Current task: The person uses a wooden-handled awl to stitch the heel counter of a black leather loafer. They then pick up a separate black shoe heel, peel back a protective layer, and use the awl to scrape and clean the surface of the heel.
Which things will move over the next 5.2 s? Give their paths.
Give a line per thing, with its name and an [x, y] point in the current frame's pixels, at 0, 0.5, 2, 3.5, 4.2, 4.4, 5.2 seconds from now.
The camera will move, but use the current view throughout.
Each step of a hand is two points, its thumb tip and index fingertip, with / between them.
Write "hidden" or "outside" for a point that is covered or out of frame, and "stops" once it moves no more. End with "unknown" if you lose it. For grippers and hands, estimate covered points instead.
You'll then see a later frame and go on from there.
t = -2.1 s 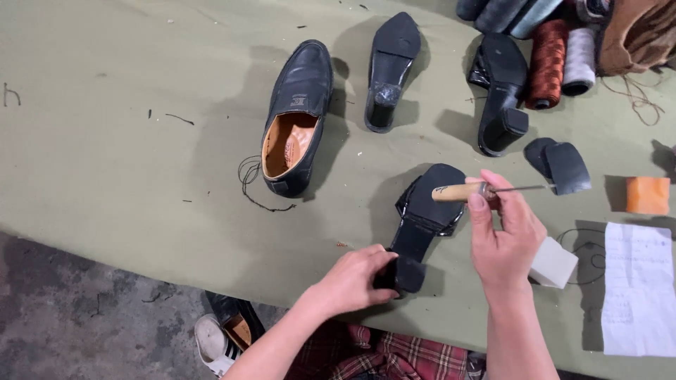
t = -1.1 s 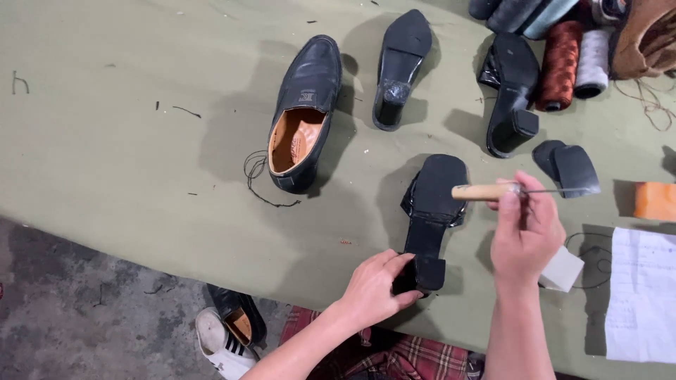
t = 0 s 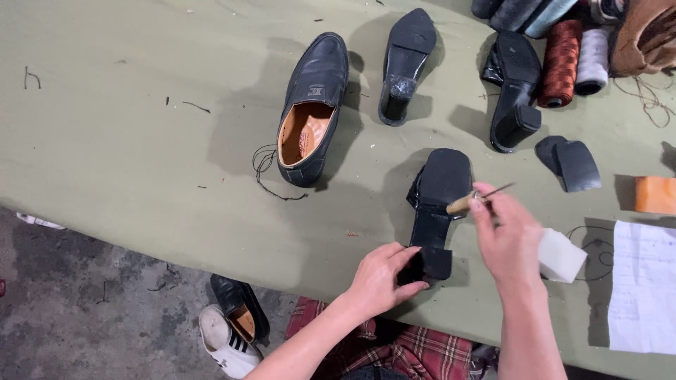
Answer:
wooden-handled awl: [472, 199] [495, 186] [496, 217] [509, 240] [556, 214] [556, 202] [532, 166]
left hand: [426, 284]/[417, 248] [425, 284]/[417, 249] [458, 212]/[461, 164] [439, 210]/[452, 169] [439, 210]/[451, 169] [440, 211]/[452, 169] [434, 208]/[446, 172]
right hand: [489, 197]/[489, 186] [497, 188]/[501, 173] [497, 219]/[490, 204] [521, 229]/[503, 217] [530, 222]/[532, 189] [539, 197]/[521, 184] [499, 158]/[498, 161]

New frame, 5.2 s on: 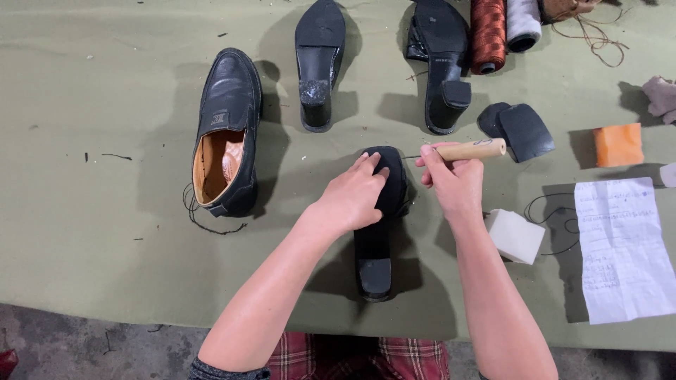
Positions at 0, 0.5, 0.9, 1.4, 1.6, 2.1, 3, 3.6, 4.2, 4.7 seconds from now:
wooden-handled awl: [461, 152] [449, 148] [449, 152] [443, 182] [448, 197] [439, 235] [448, 249] [390, 241] [447, 257] [439, 268]
left hand: [374, 214]/[382, 172] [376, 214]/[382, 172] [376, 215]/[382, 173] [375, 215]/[382, 171] [375, 216]/[381, 172] [376, 213]/[382, 171] [376, 208]/[383, 173] [387, 171]/[386, 176] [367, 193]/[376, 181] [361, 216]/[374, 196]
right hand: [425, 150]/[426, 153] [418, 151]/[418, 153] [419, 154]/[420, 157] [414, 176]/[421, 174] [416, 189]/[424, 188] [415, 218]/[421, 217] [409, 231]/[412, 233] [364, 231]/[360, 239] [418, 243]/[416, 237] [408, 252]/[406, 247]

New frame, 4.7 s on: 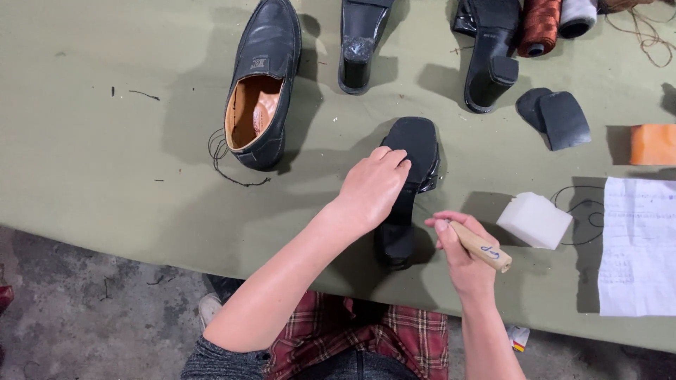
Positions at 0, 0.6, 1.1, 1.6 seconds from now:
wooden-handled awl: [469, 240] [473, 196] [379, 130] [371, 118]
black square-toe block-heel sandal: [404, 190] [392, 192] [379, 193] [384, 191]
left hand: [388, 186]/[404, 167] [394, 278]/[382, 243] [395, 254]/[393, 234] [396, 256]/[394, 233]
right hand: [440, 221]/[436, 217] [435, 185]/[431, 194] [354, 142]/[383, 160] [352, 132]/[388, 145]

